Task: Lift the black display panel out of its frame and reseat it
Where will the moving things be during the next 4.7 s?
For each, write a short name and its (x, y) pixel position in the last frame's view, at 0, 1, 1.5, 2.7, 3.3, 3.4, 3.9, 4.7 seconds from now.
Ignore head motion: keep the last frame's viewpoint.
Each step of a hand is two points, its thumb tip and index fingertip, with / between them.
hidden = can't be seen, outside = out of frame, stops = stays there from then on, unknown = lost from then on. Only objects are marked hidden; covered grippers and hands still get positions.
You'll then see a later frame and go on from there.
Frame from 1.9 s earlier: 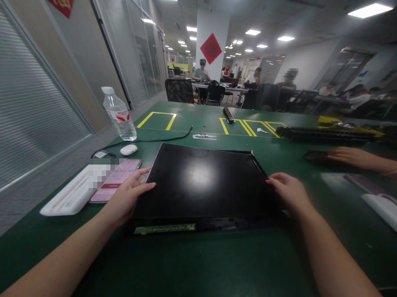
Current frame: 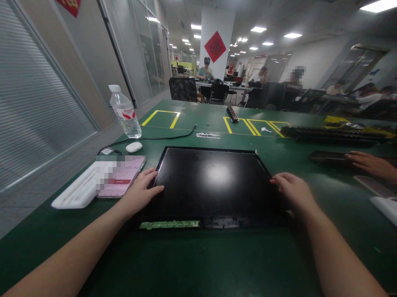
left hand: (164, 185)/(162, 175) (158, 214)/(172, 183) (157, 215)/(175, 191) (156, 212)/(175, 194) (155, 188)/(159, 180) (154, 188)/(159, 180) (153, 187)/(161, 182) (154, 187)/(163, 180)

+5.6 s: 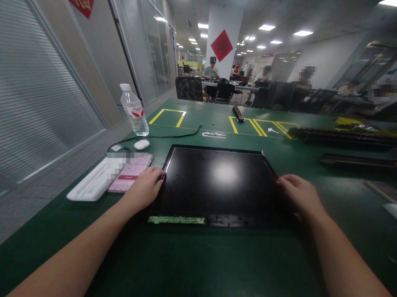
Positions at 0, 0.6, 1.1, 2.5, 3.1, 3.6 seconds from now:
left hand: (163, 179)/(167, 177) (169, 195)/(167, 175) (168, 189)/(166, 173) (160, 170)/(159, 161) (172, 177)/(169, 163) (170, 178)/(169, 159)
right hand: (279, 180)/(278, 182) (280, 179)/(277, 182) (280, 179)/(278, 182) (283, 187)/(277, 182) (282, 187)/(275, 182) (276, 180)/(273, 180)

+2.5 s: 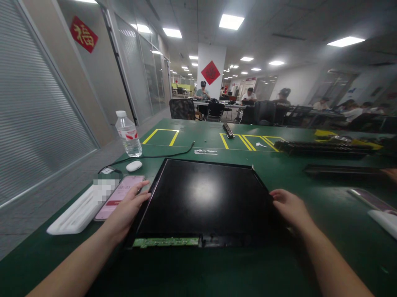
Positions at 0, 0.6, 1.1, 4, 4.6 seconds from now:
black display panel: (209, 196) (208, 195) (208, 195) hidden (296, 182)
left hand: (152, 192)/(151, 182) (163, 200)/(162, 184) (161, 202)/(161, 180) (161, 212)/(168, 200) (160, 212)/(168, 201)
right hand: (275, 201)/(269, 196) (274, 201)/(267, 196) (267, 194)/(265, 194) unknown

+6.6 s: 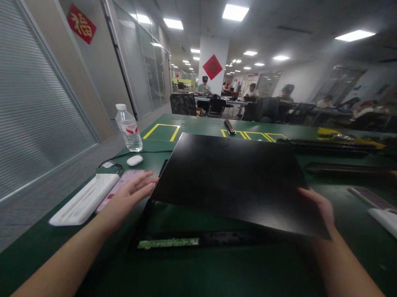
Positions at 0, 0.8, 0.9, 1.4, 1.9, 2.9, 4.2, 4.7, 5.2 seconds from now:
black display panel: (251, 174) (226, 187) (224, 187) (217, 186) (215, 168) (219, 179) (218, 183) (217, 184) (214, 188)
left hand: (157, 183)/(155, 174) (165, 201)/(161, 188) (165, 199)/(158, 192) (161, 186)/(147, 191) (150, 185)/(133, 186) (164, 190)/(155, 184) unknown

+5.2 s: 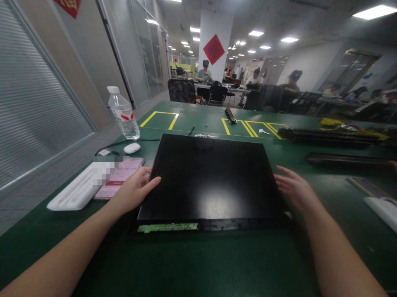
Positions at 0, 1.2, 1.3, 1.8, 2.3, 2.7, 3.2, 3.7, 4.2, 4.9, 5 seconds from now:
left hand: (165, 178)/(157, 175) (164, 176)/(158, 172) (164, 177)/(160, 172) (160, 180)/(157, 170) (163, 183)/(163, 172) (164, 187)/(162, 171) (166, 191)/(161, 172) (166, 189)/(162, 172) (164, 183)/(161, 172) stops
right hand: (274, 177)/(275, 168) (285, 167)/(273, 168) (284, 168)/(274, 168) (284, 169)/(273, 169) (283, 170)/(273, 171) (277, 171)/(270, 174) (273, 173)/(267, 176) (270, 175)/(267, 177) (267, 176)/(267, 178) stops

